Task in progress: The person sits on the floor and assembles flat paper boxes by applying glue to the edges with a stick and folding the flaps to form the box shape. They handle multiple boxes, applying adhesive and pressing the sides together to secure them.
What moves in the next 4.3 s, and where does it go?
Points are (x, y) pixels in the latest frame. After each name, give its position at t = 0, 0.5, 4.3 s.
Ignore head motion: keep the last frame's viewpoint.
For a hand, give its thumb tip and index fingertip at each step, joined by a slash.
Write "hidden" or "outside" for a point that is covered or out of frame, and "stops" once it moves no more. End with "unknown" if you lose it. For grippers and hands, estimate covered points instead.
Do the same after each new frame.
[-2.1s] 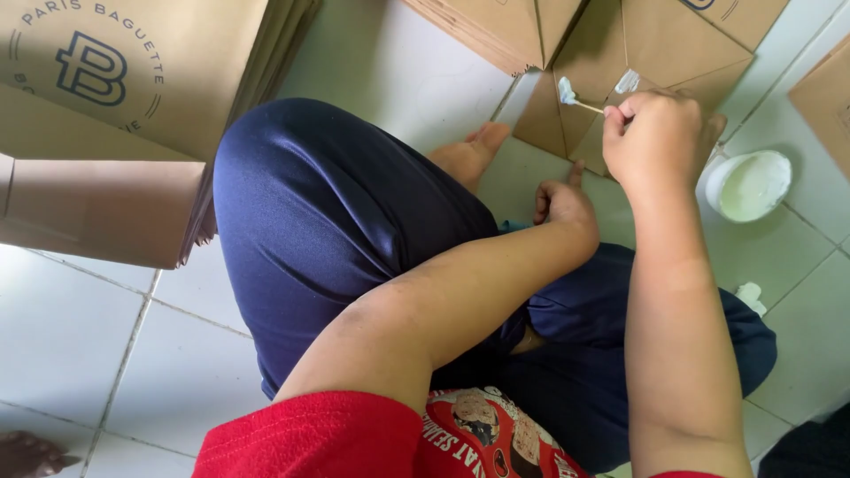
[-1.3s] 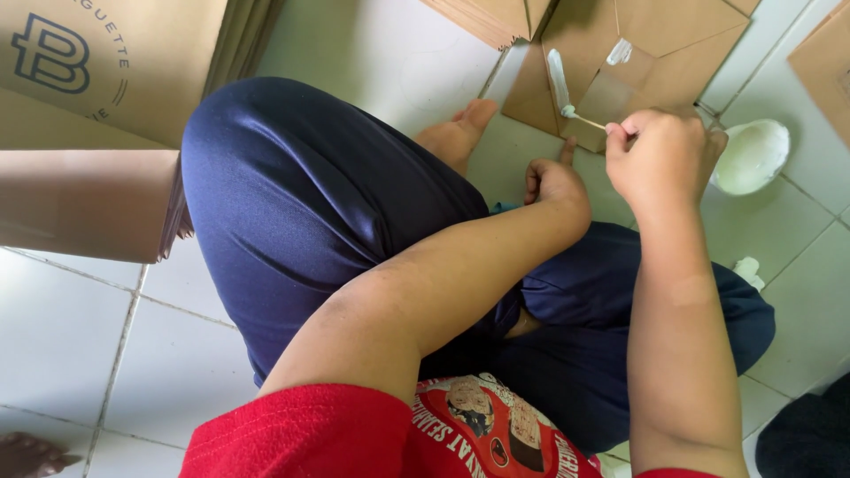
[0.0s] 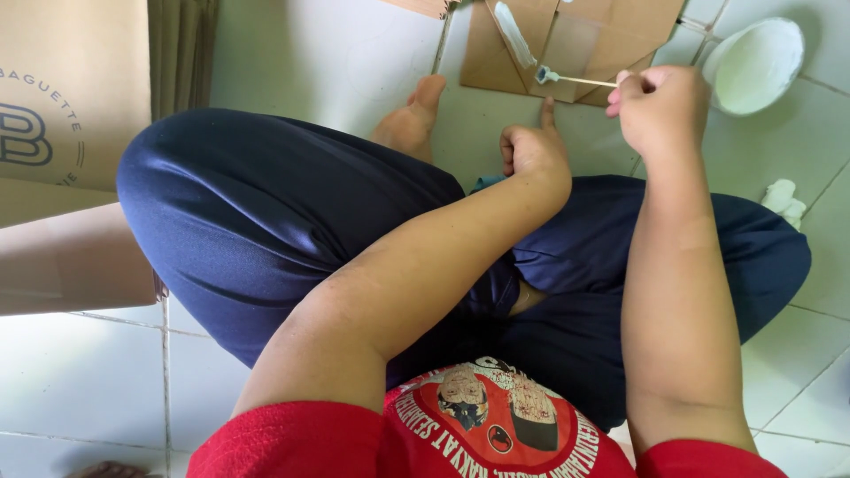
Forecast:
brown Paris Baguette paper bag: (578, 33) (573, 37) (556, 61)
left hand: (524, 168)/(533, 143) (520, 172)/(531, 147) (506, 178)/(522, 147)
right hand: (633, 78)/(609, 101) (641, 69)/(643, 109) (755, 74)/(772, 91)

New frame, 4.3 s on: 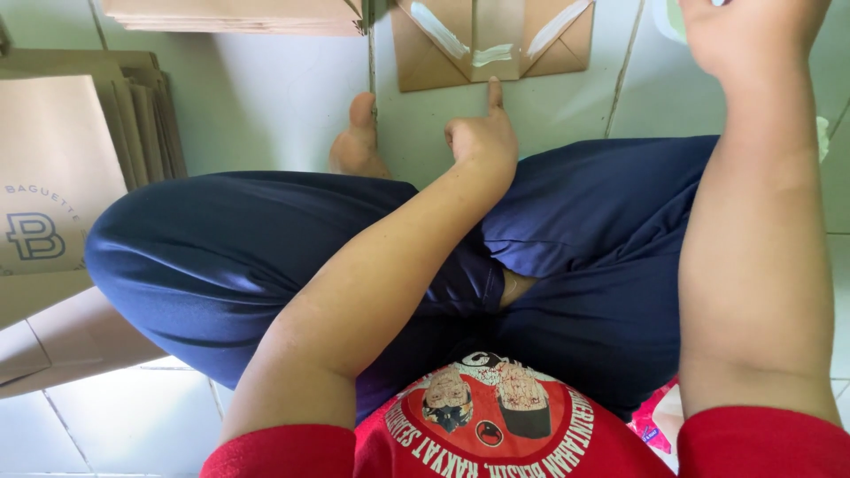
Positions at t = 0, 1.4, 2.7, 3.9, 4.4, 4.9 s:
wooden glue stick: hidden (747, 20) (741, 37) stops
brown Paris Baguette paper bag: (494, 27) outside outside outside outside outside
left hand: (472, 156)/(486, 121) (489, 78)/(483, 85) (458, 49)/outside (454, 107)/(438, 55) (450, 113)/(434, 58) (469, 89)/(460, 24)
right hand: outside outside (511, 96)/(508, 29) (520, 84)/(449, 52) (484, 15)/outside (543, 105)/(559, 44)

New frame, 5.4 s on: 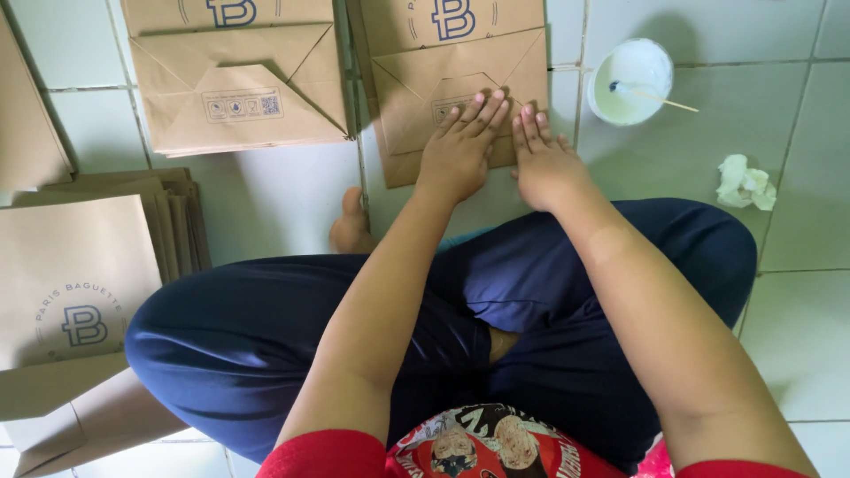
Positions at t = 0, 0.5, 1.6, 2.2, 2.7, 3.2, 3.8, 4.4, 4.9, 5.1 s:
brown Paris Baguette paper bag: (456, 60) (454, 62) (468, 76) outside (275, 6) (222, 31) stops
brown Paris Baguette paper bag: (401, 169) (401, 169) (401, 169) (401, 169) (401, 169) (461, 77) (439, 43) (427, 70) (451, 72) (458, 75)
left hand: (488, 145)/(506, 103) (423, 142)/(408, 105) (377, 97)/(382, 107) (72, 1)/outside (192, 72)/(202, 67) outside (342, 115)/(344, 111) (393, 181)/(389, 172) (429, 183)/(427, 180) (427, 211)/(432, 199)
right hand: (514, 169)/(520, 121) (514, 117)/(535, 82) (565, 95)/(572, 75) (377, 30)/outside (379, 59)/(391, 34) (492, 161)/(487, 96) (447, 156)/(448, 97) (461, 153)/(457, 137) (498, 210)/(474, 175) (499, 192)/(477, 159)

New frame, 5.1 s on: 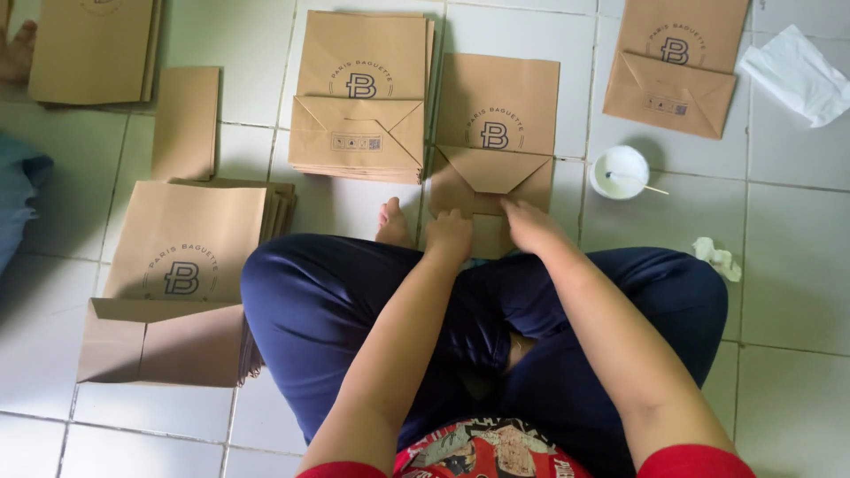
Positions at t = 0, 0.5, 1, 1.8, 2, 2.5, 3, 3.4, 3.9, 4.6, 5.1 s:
wooden glue stick: (639, 183) (639, 183) (639, 183) (639, 183) (639, 183) (639, 183) (621, 178) (623, 159) (621, 169) (625, 172) (639, 179)
brown Paris Baguette paper bag: (494, 141) (472, 123) (471, 122) (482, 130) (481, 129) (494, 122) (512, 114) (509, 123) (515, 121) (510, 122) (504, 130)
left hand: (456, 241)/(460, 234) (466, 202)/(449, 188) (448, 195)/(430, 169) (421, 189)/(421, 167) (419, 189)/(419, 166) (421, 179)/(422, 154) (434, 188)/(434, 153) (437, 167)/(432, 160) (441, 163)/(434, 155) (430, 161)/(421, 150) (424, 165)/(418, 159)
right hand: (517, 225)/(502, 202) (490, 171)/(490, 141) (473, 182)/(463, 159) (474, 212)/(460, 167) (473, 211)/(459, 167) (508, 164)/(511, 133) (643, 189)/(645, 193) (632, 165)/(631, 166) (647, 178)/(638, 182) (649, 183)/(644, 183) (664, 192)/(653, 195)

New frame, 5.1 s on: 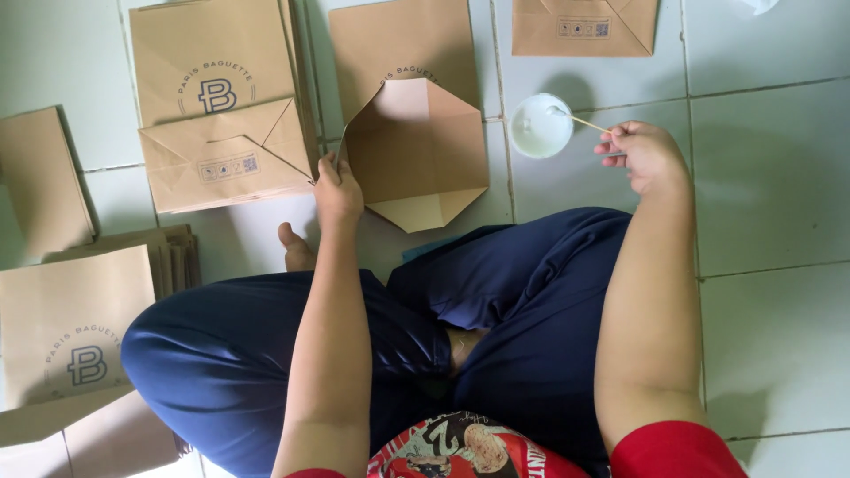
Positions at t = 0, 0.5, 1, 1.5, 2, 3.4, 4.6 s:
wooden glue stick: (584, 122) (592, 115) (422, 126) (370, 128) (365, 153) (355, 166) (341, 131)
brown Paris Baguette paper bag: (412, 106) (403, 112) (396, 116) (392, 137) (392, 156) (398, 169) (385, 171)
left hand: (338, 163)/(332, 156) (332, 169)/(325, 160) (331, 166)/(334, 156) (324, 171)/(330, 156) (329, 175)/(335, 167) (348, 183)/(335, 185) (329, 199)/(334, 187)
right hand: (614, 131)/(604, 136) (611, 134)/(606, 140) (455, 127)/(454, 135) (392, 112)/(388, 114) (375, 124)/(372, 131) (360, 147)/(362, 149) (355, 125)/(353, 130)

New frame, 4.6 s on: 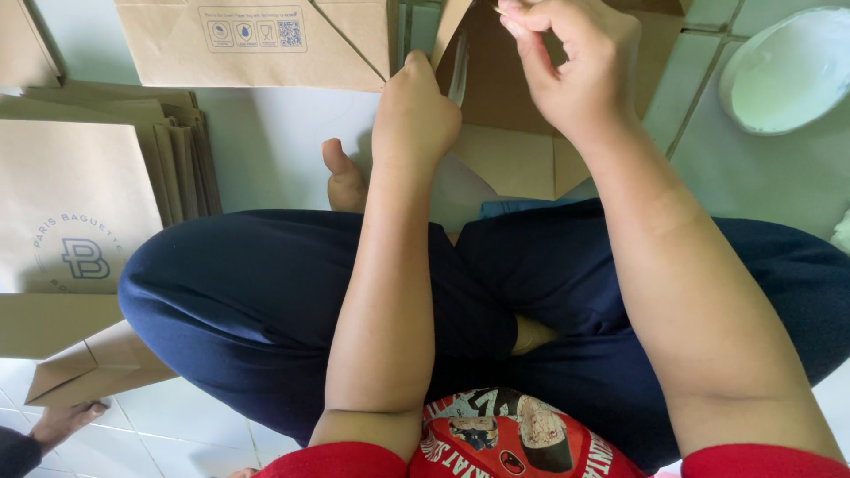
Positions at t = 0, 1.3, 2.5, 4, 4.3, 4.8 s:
wooden glue stick: (486, 13) (482, 64) (508, 23) outside outside outside
brown Paris Baguette paper bag: (518, 86) (520, 96) (523, 87) (581, 39) (615, 14) (621, 24)
left hand: (420, 113)/(431, 92) (424, 109)/(431, 91) (424, 109)/(431, 91) (474, 72)/(449, 74) (510, 38)/(478, 94) (529, 62)/(485, 112)
right hand: (519, 10)/(514, 23) (493, 43)/(496, 51) (534, 14)/(515, 23) outside outside outside

